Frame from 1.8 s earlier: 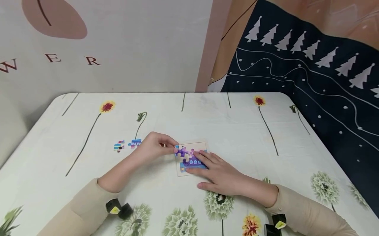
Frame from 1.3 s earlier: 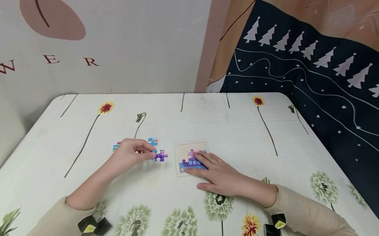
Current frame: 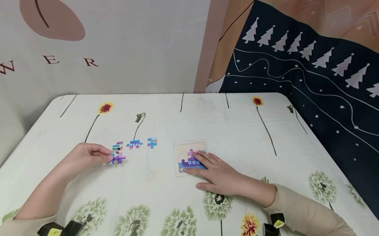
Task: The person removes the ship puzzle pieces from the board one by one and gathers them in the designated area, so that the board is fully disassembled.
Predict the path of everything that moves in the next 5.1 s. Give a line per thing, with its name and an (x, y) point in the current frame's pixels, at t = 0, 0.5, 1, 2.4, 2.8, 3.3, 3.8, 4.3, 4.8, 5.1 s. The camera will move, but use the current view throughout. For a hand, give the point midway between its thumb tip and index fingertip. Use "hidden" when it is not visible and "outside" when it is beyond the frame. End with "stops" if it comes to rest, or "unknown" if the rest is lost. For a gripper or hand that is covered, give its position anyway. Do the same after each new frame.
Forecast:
left hand: (106, 158) (107, 160) (108, 159) (111, 155) (130, 149) (161, 149) (181, 151) (186, 156) stops

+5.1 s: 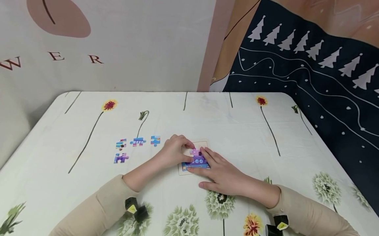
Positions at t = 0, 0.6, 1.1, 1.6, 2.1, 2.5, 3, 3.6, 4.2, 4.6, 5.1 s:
pink and purple ship-cabin puzzle piece: (195, 155) (196, 153) (197, 152) (188, 151) (167, 152) (155, 155) (141, 157) (137, 154) stops
left hand: (188, 155) (190, 152) (189, 150) (181, 145) (161, 148) (148, 151) (134, 152) (130, 150) stops

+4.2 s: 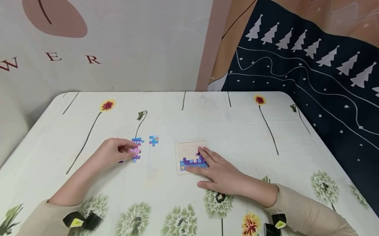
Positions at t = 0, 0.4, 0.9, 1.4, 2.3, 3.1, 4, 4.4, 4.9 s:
left hand: (130, 152) (130, 153) (130, 153) (130, 153) (144, 145) (186, 147) (196, 155) stops

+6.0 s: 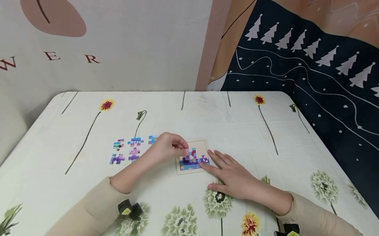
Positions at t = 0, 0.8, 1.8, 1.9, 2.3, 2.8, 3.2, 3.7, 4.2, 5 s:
pink and blue ship-stern puzzle piece: (191, 153) (162, 151) (153, 152) (153, 152) (152, 152) (153, 152) (150, 153) stops
left hand: (182, 153) (154, 150) (144, 151) (144, 151) (144, 152) (146, 151) (153, 149) (170, 158) (178, 163) (180, 165)

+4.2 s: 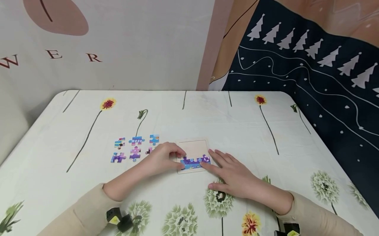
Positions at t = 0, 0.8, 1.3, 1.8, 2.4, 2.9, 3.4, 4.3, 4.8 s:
blue corner puzzle piece with purple tab: (185, 164) (185, 164) (185, 164) (186, 164) (185, 164) (185, 163) (177, 162) (139, 176) (122, 173)
left hand: (180, 162) (181, 164) (180, 164) (180, 164) (180, 163) (179, 158) (170, 158) (130, 170) (114, 167)

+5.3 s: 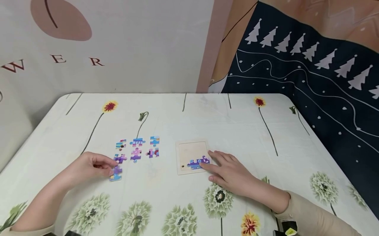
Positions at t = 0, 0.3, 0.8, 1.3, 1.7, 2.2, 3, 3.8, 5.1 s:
left hand: (109, 169) (109, 171) (111, 172) (114, 169) (134, 165) (162, 162) (187, 161) (189, 165) (189, 166)

